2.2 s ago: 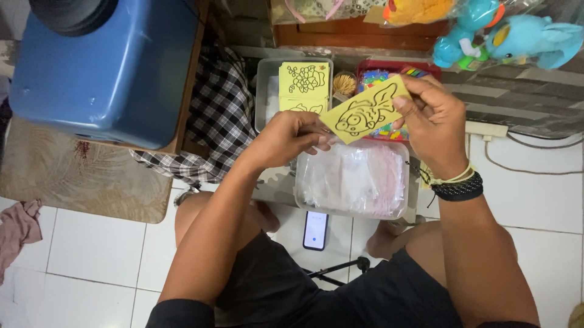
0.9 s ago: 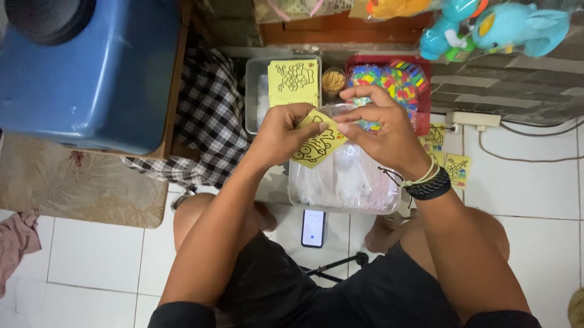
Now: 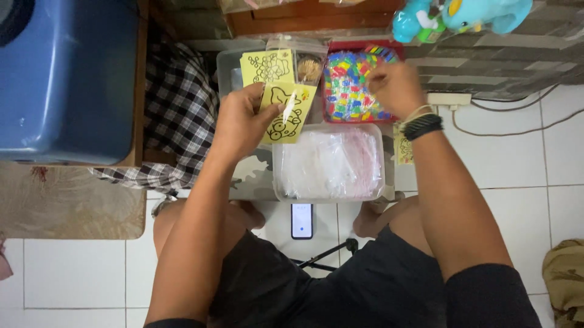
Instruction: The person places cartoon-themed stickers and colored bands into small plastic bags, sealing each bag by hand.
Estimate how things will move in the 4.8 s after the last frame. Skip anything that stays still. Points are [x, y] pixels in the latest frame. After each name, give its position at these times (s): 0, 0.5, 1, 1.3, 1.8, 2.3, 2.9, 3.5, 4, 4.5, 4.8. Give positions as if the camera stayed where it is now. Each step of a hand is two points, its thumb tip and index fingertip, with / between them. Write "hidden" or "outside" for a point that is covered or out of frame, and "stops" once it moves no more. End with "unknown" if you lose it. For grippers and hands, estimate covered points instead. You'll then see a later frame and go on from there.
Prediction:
yellow fish picture card: [287, 113] [283, 108] [285, 104] [303, 110] [313, 120] [320, 127] [316, 125] [276, 84] [242, 69] [239, 68] [236, 68]
clear zip bag: [292, 91] [290, 86] [294, 81] [310, 93] [321, 106] [325, 115] [324, 104] [276, 68] [241, 50] stops
strip of multicolored packets: hidden hidden [364, 73] [379, 71] [353, 82] [333, 117] [327, 114] [286, 95] [253, 79] [247, 80] [247, 81]
left hand: [277, 108]/[270, 109] [272, 106]/[273, 98] [278, 102]/[269, 102] [294, 110]/[283, 109] [305, 122]/[300, 113] [312, 131]/[306, 127] [311, 125]/[305, 124] [264, 89]/[266, 79] [230, 72]/[229, 57] [227, 73]/[223, 60] [226, 72]/[222, 59]
right hand: [374, 85]/[368, 78] [348, 110]/[355, 96] [380, 67]/[381, 57] [397, 63]/[408, 52] [370, 91]/[369, 82] [348, 107]/[338, 101] [350, 100]/[349, 82] [341, 57]/[338, 41] [314, 61]/[309, 60] [306, 58]/[308, 53] [314, 53]/[317, 54]

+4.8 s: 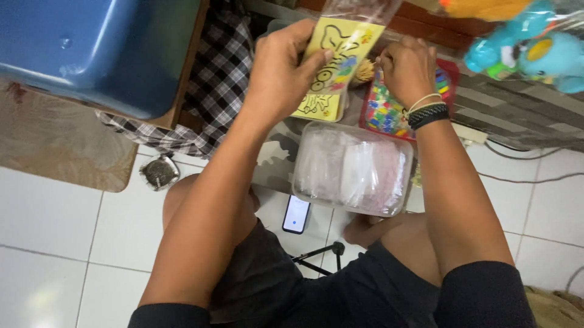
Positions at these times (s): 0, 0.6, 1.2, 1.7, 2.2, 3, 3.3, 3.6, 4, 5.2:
yellow fish picture card: [339, 56] [363, 91] [367, 130] [371, 144] [379, 137] [390, 123] [393, 121] [401, 126] [395, 133] [393, 124]
clear zip bag: [348, 39] [373, 80] [380, 121] [383, 135] [389, 124] [403, 107] [409, 101] [415, 106] [410, 112] [397, 118]
strip of multicolored packets: [344, 73] hidden hidden [381, 159] [390, 150] [405, 134] [409, 132] [417, 140] [412, 149] [414, 135]
wooden toothpick: hidden [470, 82] [418, 136] hidden hidden hidden hidden hidden hidden hidden
left hand: [324, 57]/[327, 42] [343, 93]/[342, 85] [359, 135]/[363, 125] [367, 145]/[367, 142] [373, 139]/[381, 129] [399, 94]/[408, 94] [392, 89]/[395, 68] [399, 104]/[405, 44] [398, 126]/[416, 109] [385, 113]/[383, 107]
right hand: [385, 57]/[387, 60] [492, 95]/[495, 96] [436, 134]/[435, 135] [413, 138]/[411, 137] [426, 132]/[432, 130] [425, 111]/[425, 106] [442, 108]/[426, 112] [456, 106]/[433, 110] [455, 110]/[434, 115] [431, 119]/[431, 116]

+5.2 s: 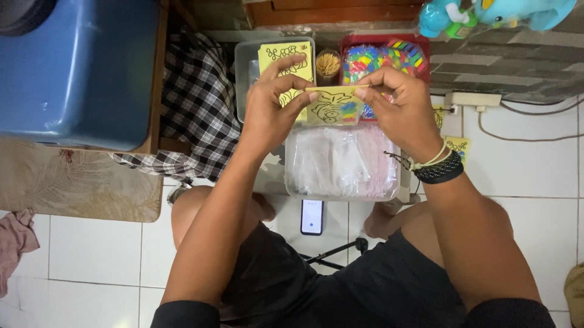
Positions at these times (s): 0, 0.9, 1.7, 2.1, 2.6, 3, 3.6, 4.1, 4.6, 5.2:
yellow fish picture card: [334, 106] [438, 76] [416, 163] [393, 151] [395, 147] [393, 145] [429, 141] hidden hidden hidden
clear zip bag: [336, 100] [439, 73] [416, 163] [393, 151] [395, 147] [393, 145] [429, 141] hidden hidden hidden
strip of multicolored packets: [348, 111] [468, 88] [426, 169] hidden hidden hidden hidden hidden hidden hidden
clear zip bag: hidden hidden hidden hidden hidden hidden hidden [337, 148] [350, 123] [335, 130]
left hand: [314, 97]/[311, 93] [306, 85]/[305, 74] [275, 89]/[276, 82] [265, 96]/[266, 88] [268, 97]/[268, 88] [270, 95]/[271, 85] [334, 167]/[343, 152] [330, 146]/[338, 137] [320, 143]/[326, 129] [341, 153]/[342, 141]
right hand: [360, 92]/[359, 90] [483, 64]/[496, 62] [431, 157]/[433, 155] [410, 147]/[411, 141] [401, 144]/[407, 141] [385, 153]/[397, 146] [479, 71]/[481, 66] [399, 112]/[403, 130] [368, 113]/[368, 106] [347, 118]/[345, 109]

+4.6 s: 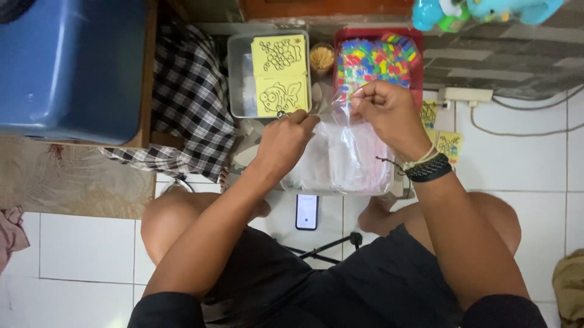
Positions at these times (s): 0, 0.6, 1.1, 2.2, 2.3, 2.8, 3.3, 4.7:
clear zip bag: [336, 115] [317, 121] [320, 111] [214, 28] [208, 27] [205, 32] [218, 33] [315, 111]
yellow grape picture card: [279, 54] [279, 54] [279, 54] [272, 54] [277, 53] [275, 56] [296, 74] [343, 48]
left hand: [307, 136]/[312, 122] [323, 145]/[325, 133] [306, 131]/[311, 119] [210, 63]/[207, 53] [208, 63]/[205, 54] [203, 62]/[198, 49] [218, 63]/[216, 51] [302, 123]/[308, 107]
right hand: [353, 104]/[353, 97] [329, 108]/[327, 99] [323, 126]/[325, 106] [281, 73]/[283, 61] [281, 73]/[289, 55] [280, 72]/[286, 71] [313, 79]/[301, 66] [360, 70]/[402, 0]

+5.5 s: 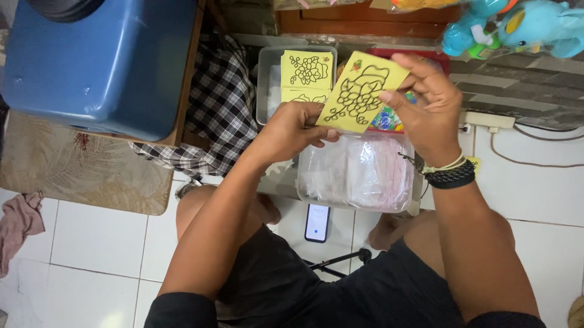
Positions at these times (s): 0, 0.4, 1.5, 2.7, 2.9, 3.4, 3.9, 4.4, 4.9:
clear zip bag: [338, 133] [342, 118] [338, 119] [331, 98] [331, 94] [335, 102] [346, 108] [351, 113] [349, 119]
yellow grape picture card: [361, 93] [342, 114] [328, 133] [319, 114] [320, 110] [329, 116] [337, 121] [342, 126] [340, 132]
strip of multicolored packets: hidden hidden hidden hidden [390, 99] [377, 112] [383, 97] [356, 118] [349, 127]
left hand: [333, 136]/[336, 128] [328, 133]/[327, 124] [323, 132]/[327, 120] [307, 111]/[310, 102] [307, 109]/[310, 99] [317, 116]/[315, 110] [327, 120]/[333, 103] [331, 127]/[339, 114] [335, 129]/[341, 119]
right hand: [381, 99]/[396, 58] [361, 101]/[367, 86] [357, 119]/[362, 106] [391, 107]/[393, 101] [398, 99]/[398, 95] [389, 120]/[391, 113] [407, 91]/[402, 89] [369, 106]/[368, 103] [364, 110]/[361, 114]

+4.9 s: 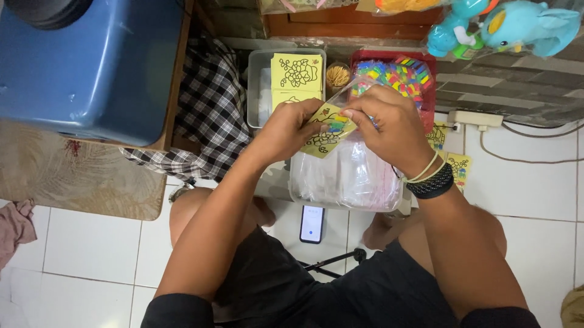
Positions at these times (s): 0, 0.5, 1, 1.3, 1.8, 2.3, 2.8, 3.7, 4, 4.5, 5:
clear zip bag: [335, 118] [337, 118] [341, 90] [347, 87] [341, 96] [339, 90] [346, 89] [330, 94] [340, 104] [338, 102] [267, 57]
yellow grape picture card: [327, 131] [329, 128] [331, 110] [336, 110] [335, 110] [331, 108] [340, 110] [329, 112] [334, 125] [333, 121] [269, 78]
strip of multicolored packets: [334, 126] [340, 131] [323, 132] [337, 129] [342, 128] [348, 126] [354, 125] [336, 132] [335, 145] [334, 142] [276, 97]
left hand: [322, 129]/[327, 119] [325, 125]/[330, 120] [315, 108]/[321, 102] [322, 103]/[330, 97] [320, 86]/[326, 77] [311, 82]/[317, 71] [320, 98]/[302, 43] [317, 90]/[318, 73] [323, 106]/[325, 70] [320, 117]/[325, 108] [260, 74]/[258, 57]
right hand: [348, 109]/[345, 113] [350, 101]/[346, 104] [378, 86]/[407, 44] [370, 84]/[370, 82] [356, 94]/[359, 93] [357, 94]/[357, 95] [373, 87]/[369, 95] [358, 89]/[360, 69] [363, 93]/[380, 52] [361, 84]/[384, 43] [355, 78]/[352, 72]

